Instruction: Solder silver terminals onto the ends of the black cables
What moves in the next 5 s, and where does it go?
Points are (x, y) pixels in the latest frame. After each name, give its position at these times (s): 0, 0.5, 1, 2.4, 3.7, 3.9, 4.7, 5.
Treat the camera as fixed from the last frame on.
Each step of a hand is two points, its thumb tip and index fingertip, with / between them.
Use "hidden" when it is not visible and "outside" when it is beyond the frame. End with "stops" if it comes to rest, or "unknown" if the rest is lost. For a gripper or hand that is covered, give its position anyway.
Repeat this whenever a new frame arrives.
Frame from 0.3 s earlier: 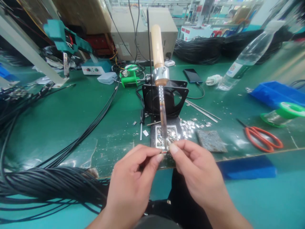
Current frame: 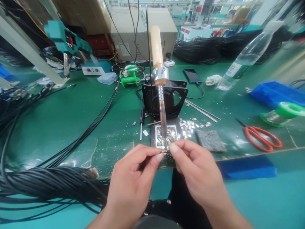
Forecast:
small silver terminal: (168, 148) (167, 148) (168, 147) (168, 149) (169, 156) (168, 155) (179, 151) (169, 149)
right hand: (170, 144)/(168, 156) (170, 143)/(170, 157) (170, 144)/(169, 158) (168, 146)/(170, 159) (170, 154)/(169, 165) (170, 152)/(169, 162) (182, 150)/(180, 158) (175, 151)/(174, 157)

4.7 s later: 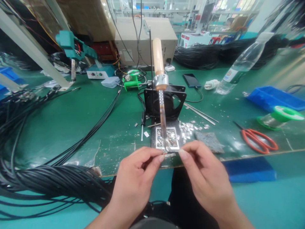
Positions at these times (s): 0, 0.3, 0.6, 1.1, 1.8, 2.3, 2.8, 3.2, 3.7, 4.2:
small silver terminal: (178, 151) (168, 149) (168, 148) (168, 147) (172, 143) (167, 146) stops
right hand: (181, 150)/(179, 157) (174, 151)/(173, 156) (173, 152)/(171, 157) (173, 150)/(171, 156) (173, 140)/(170, 146) (170, 143)/(170, 156) stops

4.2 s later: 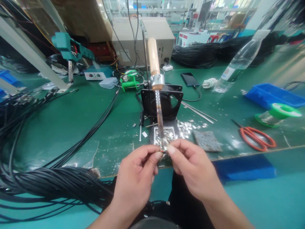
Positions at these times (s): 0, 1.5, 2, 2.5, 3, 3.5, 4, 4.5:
black cable with metal end: (162, 151) (162, 151) (162, 151) (163, 152) (163, 157) (164, 159) (162, 166) (160, 169)
small silver terminal: (165, 148) (165, 149) (166, 149) (166, 149) (167, 156) (166, 159) (164, 165) (164, 170)
left hand: (161, 151)/(161, 152) (163, 153)/(164, 150) (164, 152)/(165, 151) (165, 154)/(167, 153) (167, 160)/(172, 153) (165, 159)/(173, 153) (165, 168)/(169, 159) (162, 168)/(171, 165)
right hand: (167, 144)/(168, 157) (167, 149)/(169, 159) (167, 148)/(169, 159) (168, 148)/(169, 159) (169, 155)/(168, 165) (169, 160)/(167, 169) (166, 164)/(165, 176) (167, 169)/(167, 182)

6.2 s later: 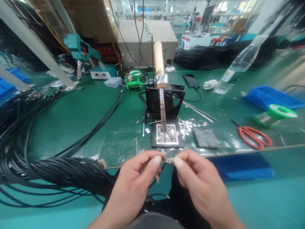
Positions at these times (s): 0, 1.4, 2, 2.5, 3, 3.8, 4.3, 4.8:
black cable with metal end: (165, 162) (163, 146) (163, 146) (163, 145) (164, 146) (164, 146) (165, 150) (163, 146)
small silver terminal: (171, 161) (165, 145) (165, 144) (166, 145) (166, 146) (166, 145) (169, 148) (167, 142)
left hand: (164, 159)/(167, 158) (164, 146)/(168, 145) (163, 145)/(166, 145) (163, 145)/(167, 145) (163, 147)/(167, 146) (164, 146)/(168, 145) (166, 151)/(167, 153) (163, 148)/(162, 149)
right hand: (174, 157)/(176, 172) (165, 145)/(166, 158) (165, 145)/(166, 157) (165, 146)/(167, 158) (165, 146)/(167, 159) (166, 146)/(167, 157) (169, 146)/(172, 157) (168, 139)/(169, 151)

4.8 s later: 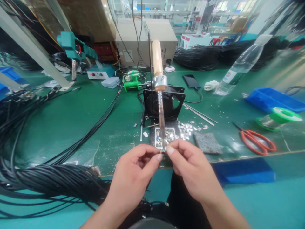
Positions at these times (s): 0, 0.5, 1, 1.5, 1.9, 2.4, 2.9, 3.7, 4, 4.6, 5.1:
small silver terminal: (166, 148) (166, 147) (166, 147) (166, 147) (174, 150) (170, 150) (170, 149) (171, 147) (167, 146) stops
right hand: (167, 145)/(169, 158) (167, 145)/(168, 158) (167, 145)/(169, 158) (167, 145)/(169, 158) (176, 150)/(176, 161) (173, 151)/(171, 155) (174, 150)/(172, 155) (175, 147)/(173, 152) (170, 143)/(167, 153) (168, 145)/(168, 158) (168, 145)/(170, 158)

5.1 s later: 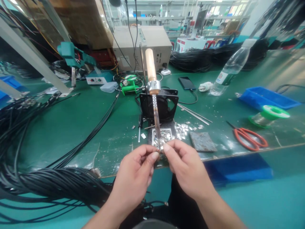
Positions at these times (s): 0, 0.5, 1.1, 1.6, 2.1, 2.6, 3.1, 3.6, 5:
small silver terminal: (162, 148) (162, 147) (162, 146) (162, 147) (163, 146) (163, 146) (163, 146) (175, 147) (173, 154)
right hand: (164, 144)/(166, 158) (164, 144)/(165, 157) (163, 143)/(165, 157) (164, 143)/(166, 157) (163, 144)/(166, 158) (163, 142)/(166, 158) (164, 143)/(168, 157) (175, 145)/(173, 155) (177, 152)/(173, 153)

